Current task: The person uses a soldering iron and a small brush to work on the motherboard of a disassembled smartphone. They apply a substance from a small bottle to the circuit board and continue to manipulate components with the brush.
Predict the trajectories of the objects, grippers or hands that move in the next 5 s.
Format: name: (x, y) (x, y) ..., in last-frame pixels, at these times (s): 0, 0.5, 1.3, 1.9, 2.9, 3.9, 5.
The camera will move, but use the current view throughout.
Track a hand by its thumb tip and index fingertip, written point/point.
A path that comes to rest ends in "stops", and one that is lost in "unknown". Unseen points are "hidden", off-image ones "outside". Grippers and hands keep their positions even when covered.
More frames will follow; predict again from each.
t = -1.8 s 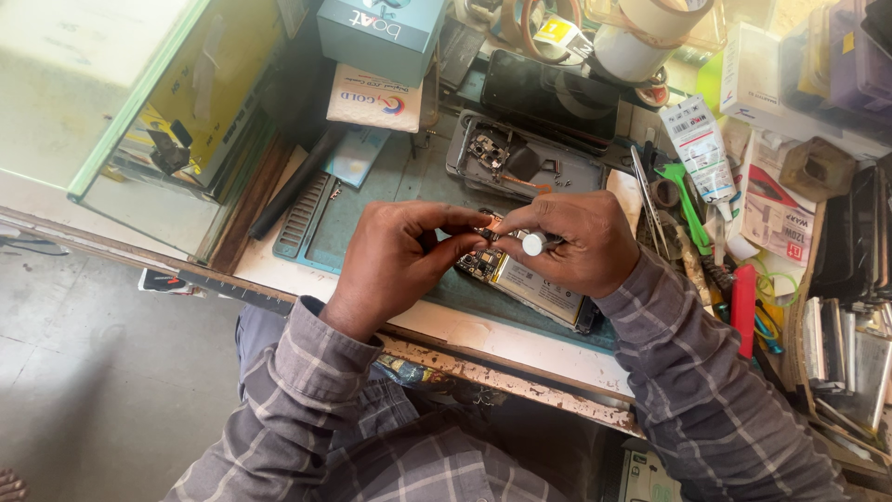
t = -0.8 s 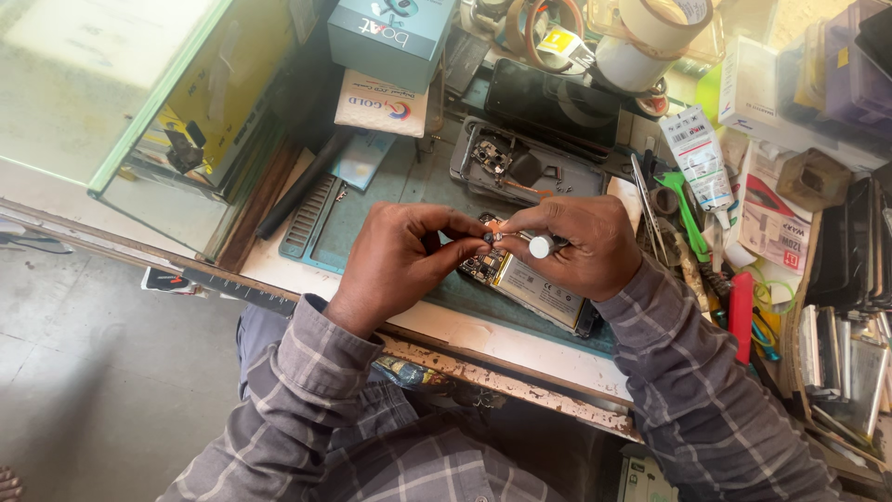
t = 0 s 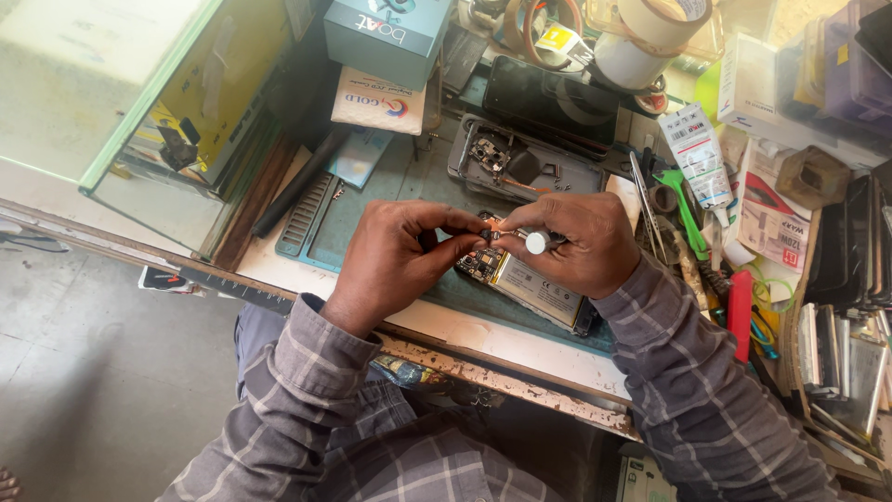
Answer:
left hand: (478, 241)/(484, 229) (479, 241)/(484, 229) (478, 243)/(486, 231) (480, 253)/(479, 242) (478, 254)/(477, 243) (476, 244)/(480, 239) (489, 242)/(495, 212)
right hand: (497, 247)/(507, 223) (499, 242)/(507, 222) (498, 251)/(506, 227) (501, 251)/(504, 236) (508, 249)/(500, 233) (500, 244)/(496, 228) (508, 227)/(501, 222)

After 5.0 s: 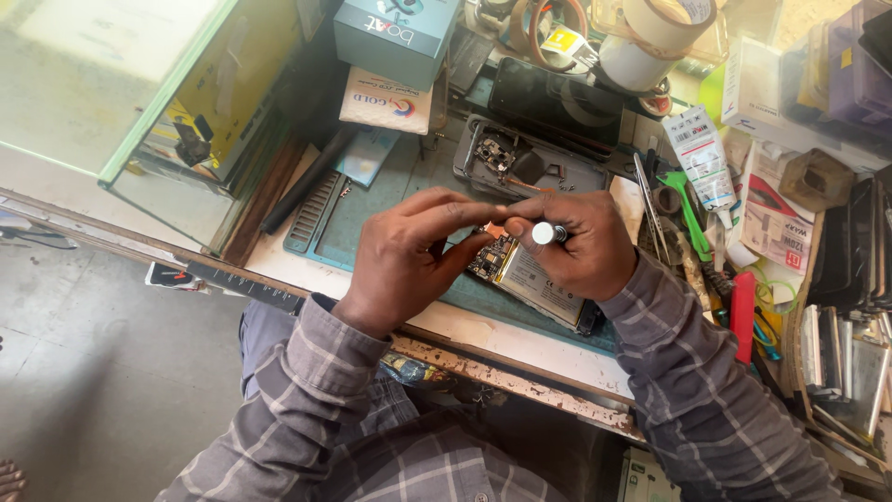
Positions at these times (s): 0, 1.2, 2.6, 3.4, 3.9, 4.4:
gray precision screwdriver with silver cap: (555, 233) (535, 230) (528, 239) (522, 244) (519, 250) (522, 252)
tiny black phone component: (499, 230) (485, 227) (481, 226) (475, 226) (476, 227) (481, 233)
left hand: (492, 240)/(499, 210) (476, 231)/(483, 217) (469, 226)/(471, 218) (468, 221)/(463, 214) (467, 222)/(464, 214) (469, 226)/(461, 223)
right hand: (512, 226)/(505, 220) (495, 240)/(497, 220) (517, 249)/(495, 221) (514, 253)/(488, 228) (521, 249)/(488, 231) (515, 261)/(487, 235)

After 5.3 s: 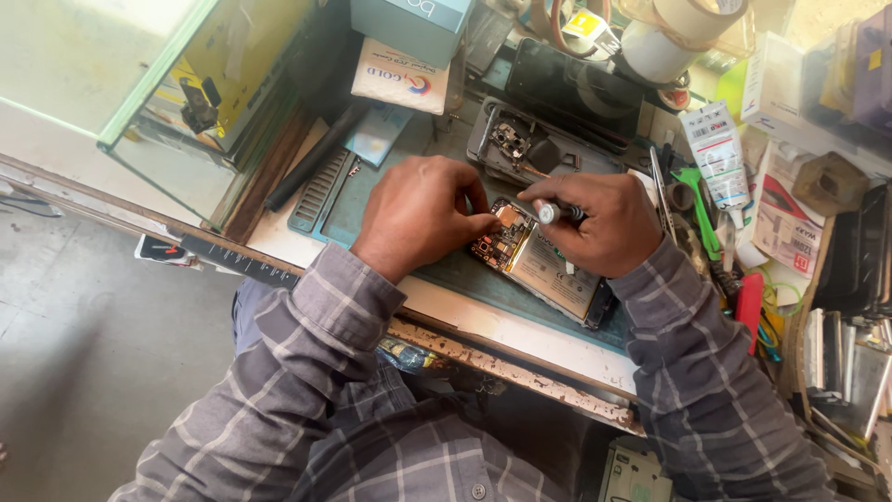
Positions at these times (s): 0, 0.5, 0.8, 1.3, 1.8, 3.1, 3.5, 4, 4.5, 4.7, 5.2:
gray precision screwdriver with silver cap: (562, 213) (602, 179) (619, 164) (611, 136) (582, 215) (598, 223) stops
flat silver metal blade tool: (663, 199) (663, 199) hidden hidden hidden (665, 196) (681, 178) (666, 173) (660, 152) stops
left hand: (494, 222)/(474, 214) (491, 214)/(484, 203) (472, 249)/(446, 237) (475, 255)/(452, 246) (471, 251)/(452, 245) stops
right hand: (541, 218)/(526, 193) (566, 165)/(550, 163) (622, 150)/(583, 155) (584, 157)/(616, 110) (570, 236)/(584, 221) (662, 213)/(673, 217) (680, 193)/(692, 195) (664, 193)/(682, 202) (687, 178)/(706, 187) (701, 208)/(711, 216) (704, 250)/(708, 220)

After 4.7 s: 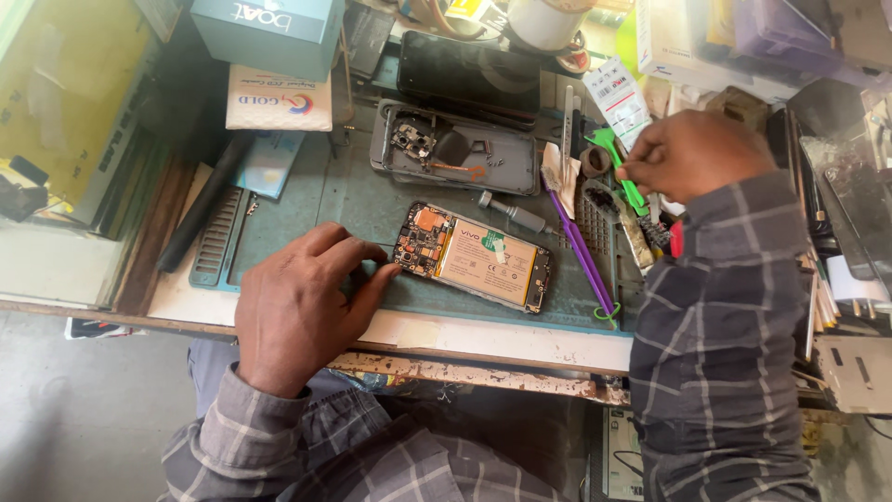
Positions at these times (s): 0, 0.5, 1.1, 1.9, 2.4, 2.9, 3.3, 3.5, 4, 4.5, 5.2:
long metal tweezers: hidden hidden hidden (722, 87) (574, 163) (528, 176) (488, 205) (483, 205) (474, 212) (458, 212) (463, 212)
right hand: (622, 172)/(635, 177) (635, 211)/(634, 181) (638, 175)/(642, 170) (751, 61)/(736, 58) (582, 150)/(579, 149) (496, 199)/(502, 179) (458, 232)/(464, 209) (455, 233)/(464, 213) (444, 242)/(449, 218) (430, 241)/(424, 219) (433, 243)/(432, 225)

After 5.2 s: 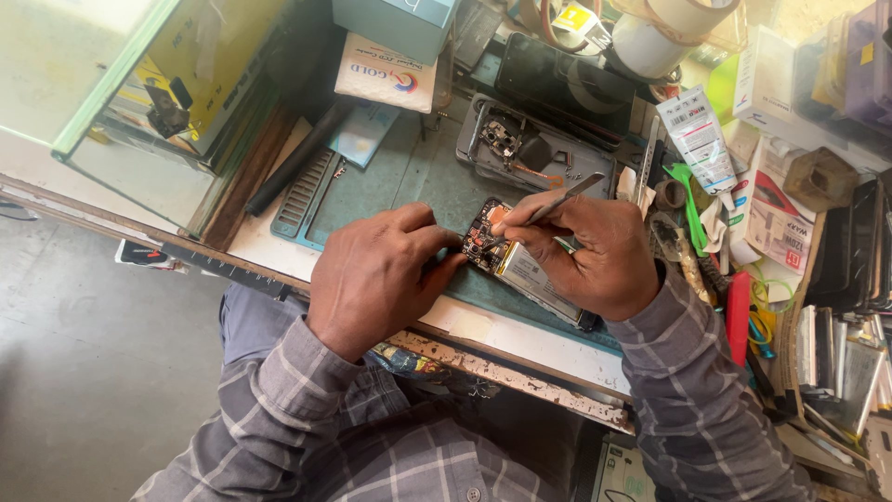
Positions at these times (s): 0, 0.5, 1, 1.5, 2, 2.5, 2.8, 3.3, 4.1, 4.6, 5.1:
long metal tweezers: (548, 208) (537, 214) (552, 200) (548, 218) (550, 223) (557, 200) (557, 213) (553, 195) (575, 201) (575, 200) (565, 216)
left hand: (461, 258)/(450, 247) (461, 258)/(451, 247) (462, 260)/(449, 248) (465, 259)/(452, 247) (465, 262)/(453, 247) (465, 261)/(452, 249) (466, 262)/(449, 253) (463, 260)/(452, 250) (505, 245)/(498, 234) (433, 226)/(417, 216) (432, 240)/(415, 230)
right hand: (512, 232)/(514, 215) (514, 236)/(504, 222) (517, 228)/(518, 213) (515, 238)/(509, 233) (514, 243)/(510, 239) (524, 229)/(525, 203) (523, 236)/(518, 225) (523, 235)/(518, 197) (534, 222)/(547, 179) (553, 213)/(553, 164) (547, 235)/(537, 181)

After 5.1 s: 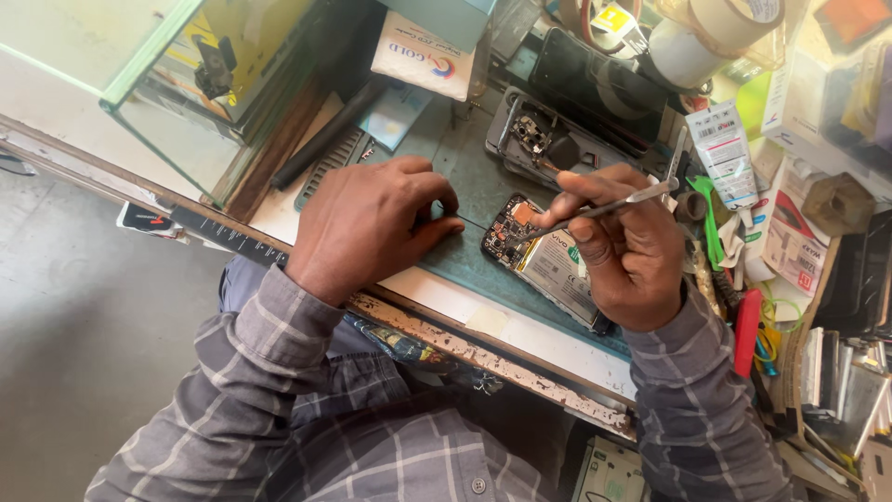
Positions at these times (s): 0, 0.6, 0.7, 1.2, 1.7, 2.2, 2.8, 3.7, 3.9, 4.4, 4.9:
long metal tweezers: (596, 211) (592, 205) (599, 206) (598, 218) (598, 213) (608, 210) (594, 198) (626, 172) (608, 179) (607, 179) (583, 187)
right hand: (576, 228)/(572, 173) (575, 221)/(586, 190) (573, 219)/(602, 195) (564, 236)/(578, 210) (553, 230)/(576, 213) (548, 235)/(567, 216) (553, 222)/(546, 213) (583, 189)/(594, 170) (563, 193)/(573, 180) (559, 193)/(571, 181) (541, 200)/(545, 189)

